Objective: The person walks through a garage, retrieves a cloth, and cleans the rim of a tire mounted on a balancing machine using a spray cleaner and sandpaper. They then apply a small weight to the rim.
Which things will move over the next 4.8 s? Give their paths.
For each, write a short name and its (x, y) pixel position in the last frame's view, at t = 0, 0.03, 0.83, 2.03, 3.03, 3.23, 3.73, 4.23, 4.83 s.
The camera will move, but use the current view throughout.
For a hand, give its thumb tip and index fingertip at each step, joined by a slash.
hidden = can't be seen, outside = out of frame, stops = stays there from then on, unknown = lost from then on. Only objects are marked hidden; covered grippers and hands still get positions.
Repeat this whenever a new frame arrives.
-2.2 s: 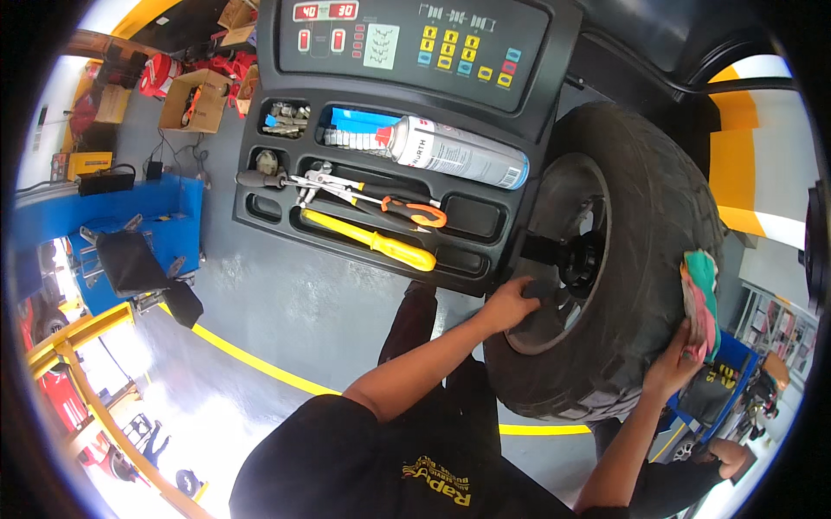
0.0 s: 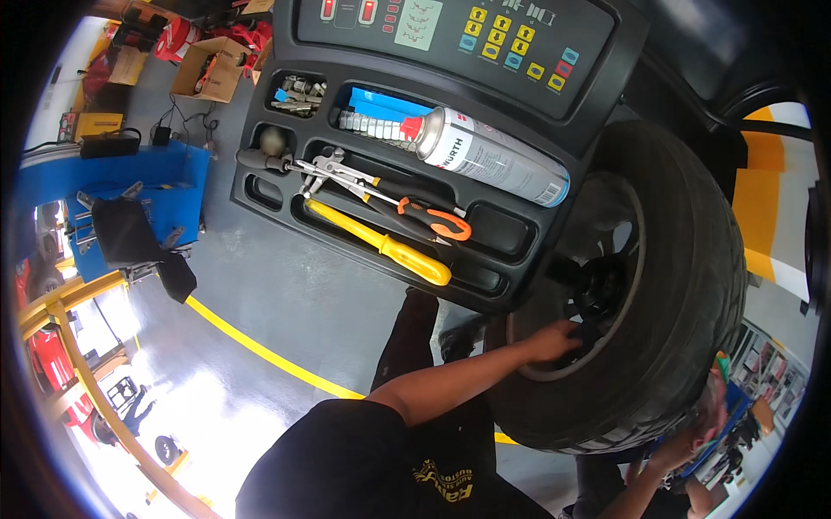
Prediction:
black tire on alloy rim: (617, 288) (617, 288) (619, 287) (617, 291) (627, 291) (613, 290) (619, 295) (619, 296) (624, 307)
green and pink cloth: (715, 393) (727, 386) (731, 362) (738, 329) (762, 270) hidden hidden hidden (775, 281)
gray sandpaper sheet: (584, 333) (584, 333) (591, 332) (581, 305) (608, 295) (628, 274) (635, 277) (618, 302) (629, 243)
left hand: (582, 347)/(578, 327) (583, 346)/(579, 326) (585, 341)/(582, 323) (575, 318)/(574, 308) (608, 295)/(608, 295) (625, 283)/(627, 302) (631, 282)/(624, 300) (620, 296)/(615, 314) (627, 264)/(622, 285)
right hand: (709, 415)/(725, 397) (714, 414)/(732, 398) (720, 394)/(730, 378) (730, 347)/(742, 328) (753, 278)/(759, 264) unknown

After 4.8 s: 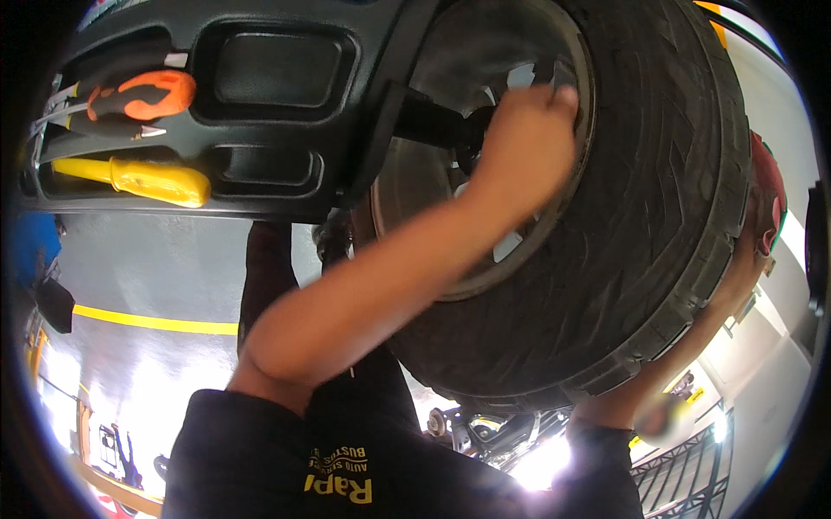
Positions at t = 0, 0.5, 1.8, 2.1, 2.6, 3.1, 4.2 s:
gray sandpaper sheet: (561, 78) (536, 203) (539, 194) (518, 220) (526, 207) hidden hidden
left hand: (561, 113)/(552, 149) (543, 186)/(533, 211) (552, 182)/(536, 198) (529, 210)/(520, 222) (535, 191)/(524, 213) (563, 124)/(554, 159) (549, 147)/(548, 182)
right hand: (751, 199)/(759, 189) (746, 194)/(754, 183) (758, 201)/(756, 167) (752, 202)/(756, 179) (747, 200)/(753, 184) (748, 207)/(757, 183) (754, 203)/(759, 161)

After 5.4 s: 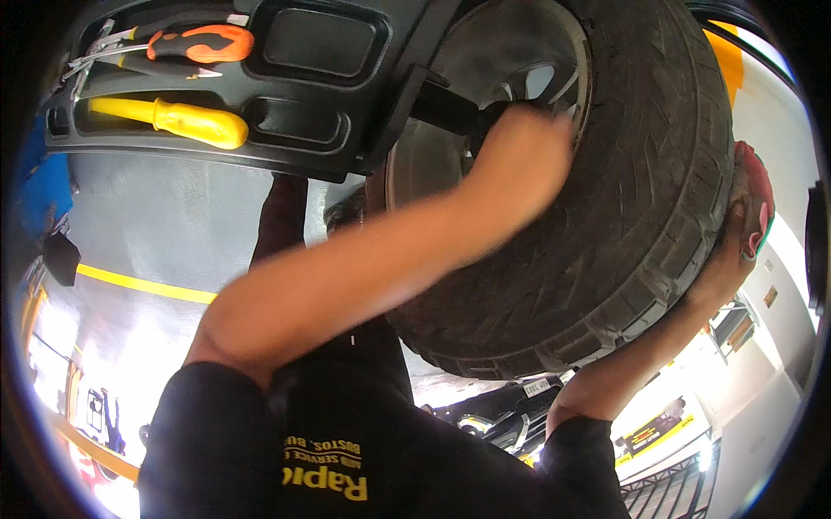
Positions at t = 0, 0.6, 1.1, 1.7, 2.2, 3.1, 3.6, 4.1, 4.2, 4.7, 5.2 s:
green and pink cloth: (756, 195) (762, 182) (763, 191) (758, 189) (761, 188) (759, 198) (750, 200) (751, 203) (746, 200) (742, 198) (737, 192)
gray sandpaper sheet: (569, 117) (563, 85) (545, 160) hidden hidden hidden (387, 143) (332, 77) (340, 50) (354, 40) (343, 55)
left hand: (559, 108)/(540, 138) (567, 127)/(541, 126) (554, 159)/(531, 180) (568, 121)/(547, 134) (571, 90)/(561, 119) (570, 109)/(560, 126) (353, 93)/(400, 101) (309, 102)/(297, 29) (315, 96)/(317, 16) (341, 99)/(330, 41) (350, 92)/(338, 24)
right hand: (743, 198)/(751, 165) (746, 193)/(751, 167) (745, 202)/(752, 178) (742, 195)/(753, 164) (745, 193)/(755, 161) (747, 202)/(756, 161) (744, 203)/(745, 168) (744, 204)/(748, 164) (742, 203)/(745, 168) (740, 202)/(744, 167) (732, 202)/(738, 176)

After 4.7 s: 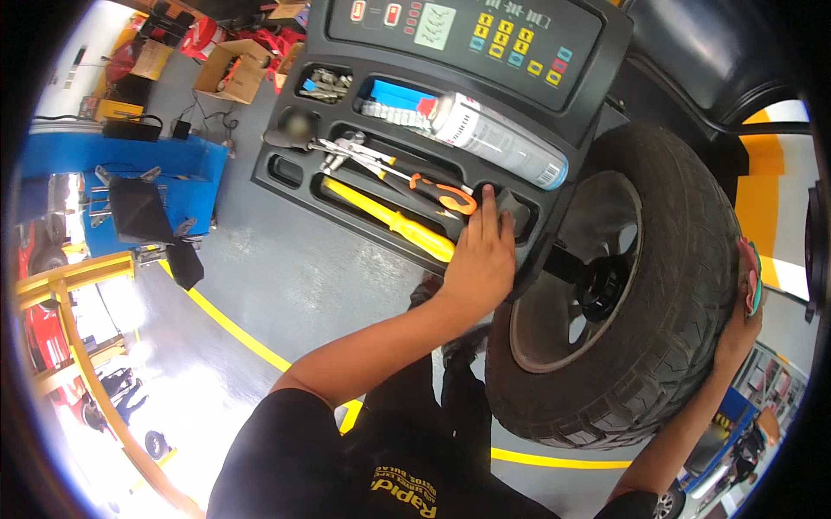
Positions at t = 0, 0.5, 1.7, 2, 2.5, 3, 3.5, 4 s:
black tire on alloy rim: (617, 288) (624, 289) (625, 310) (624, 303) (620, 303) (627, 307) (641, 313) (664, 304)
green and pink cloth: (750, 275) (751, 273) (767, 304) (762, 296) (764, 282) (769, 285) (784, 287) (781, 296)
gray sandpaper sheet: (512, 214) (510, 224) (489, 226) stops
brake cleaner spray can: (499, 140) (499, 140) (487, 159) (457, 118) (526, 327) (514, 360) (544, 367) (582, 349)
left hand: (503, 249)/(501, 213) (513, 245)/(512, 208) (466, 158)/(456, 92) (421, 54)/(425, 7) (567, 315)/(565, 254) (549, 290)/(568, 285) (574, 308)/(597, 290) (596, 277)/(617, 269)
right hand: (748, 278)/(750, 250) (747, 283)/(751, 260) (760, 310)/(766, 307) (757, 297)/(765, 299) (759, 287)/(768, 290) (763, 289)/(772, 292) (767, 289)/(779, 283) (768, 300)/(781, 295)

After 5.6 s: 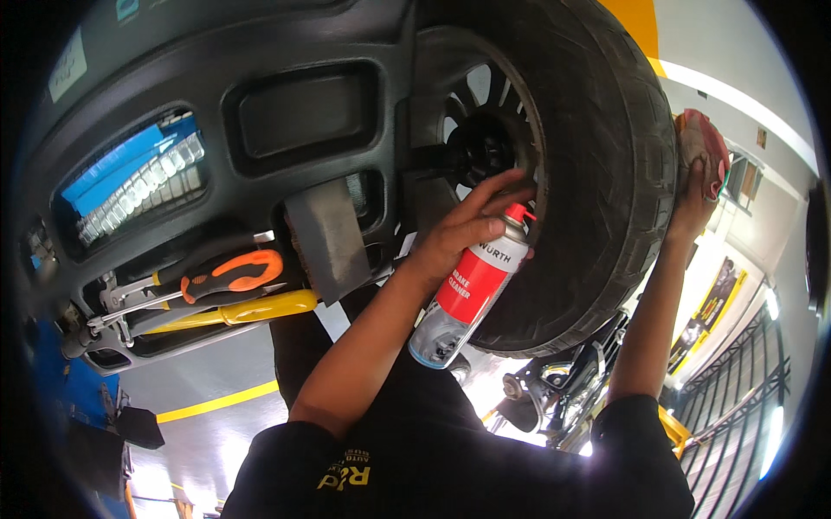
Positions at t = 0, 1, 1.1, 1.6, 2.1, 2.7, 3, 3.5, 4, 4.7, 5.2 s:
black tire on alloy rim: (539, 169) (519, 178) (523, 176) (539, 170) (511, 178) (519, 197) (510, 202) (508, 212) (517, 216) (497, 228) (497, 228)
green and pink cloth: (704, 151) (692, 173) (692, 177) (692, 190) (692, 202) hidden hidden hidden (394, 331) (358, 311) (365, 286)
brake cleaner spray can: (470, 288) (447, 277) (450, 281) (446, 284) (483, 317) (421, 342) (377, 311) (386, 279) (388, 256) (378, 277) (389, 230)
left hand: (501, 227)/(518, 180) (454, 169)/(501, 190) (455, 165)/(504, 193) (454, 165)/(502, 197) (507, 244)/(529, 242) (448, 351)/(460, 332) (413, 327)/(425, 309) (395, 290)/(412, 270) (392, 264)/(407, 238) (395, 270)/(391, 243) (393, 244)/(395, 206)
right hand: (698, 159)/(705, 153) (692, 163)/(690, 157) (695, 166)/(695, 158) (695, 166)/(699, 154) (678, 194)/(684, 181) (584, 278)/(587, 273) (514, 280)/(518, 279) (462, 296)/(467, 298) (411, 339)/(404, 329) (371, 314)/(368, 306) (371, 283)/(364, 274)

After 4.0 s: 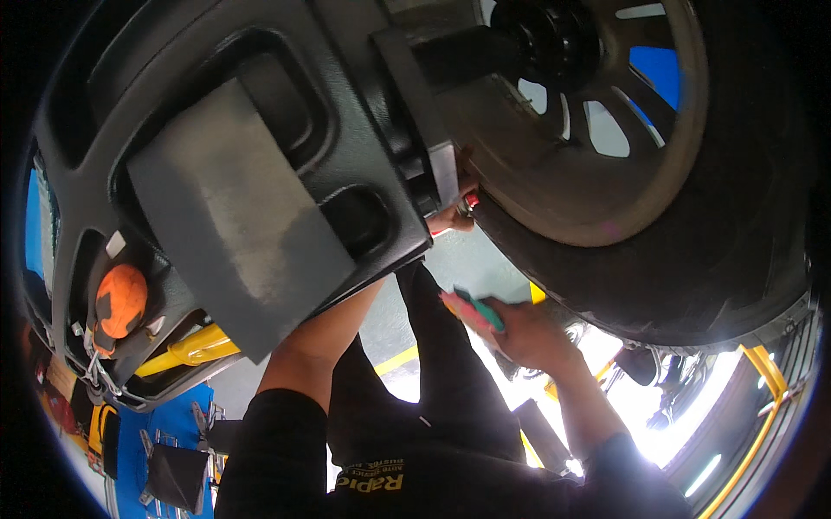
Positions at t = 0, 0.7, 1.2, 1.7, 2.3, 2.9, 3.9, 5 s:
black tire on alloy rim: (610, 123) (588, 140) (588, 140) (588, 140) (597, 126) (597, 143) (610, 147) (600, 153)
green and pink cloth: (473, 311) (428, 289) (432, 255) (447, 279) (519, 120) (452, 133) (449, 90) (492, 234)
brake cleaner spray can: (454, 211) (433, 244) (438, 176) (427, 180) (420, 215) (385, 270) (402, 275) (432, 182)
left hand: (462, 221)/(475, 183) (456, 229)/(441, 193) (450, 193)/(435, 142) (437, 193)/(429, 149) (428, 225)/(417, 185) (399, 275)/(380, 236) (426, 291)/(402, 242) (447, 199)/(434, 154)
right hand: (496, 320)/(487, 307) (444, 291)/(441, 280) (439, 250)/(429, 240) (464, 289)/(452, 259) (487, 145)/(507, 120) (427, 159)/(432, 134) (416, 117)/(422, 98) (484, 266)/(483, 259)

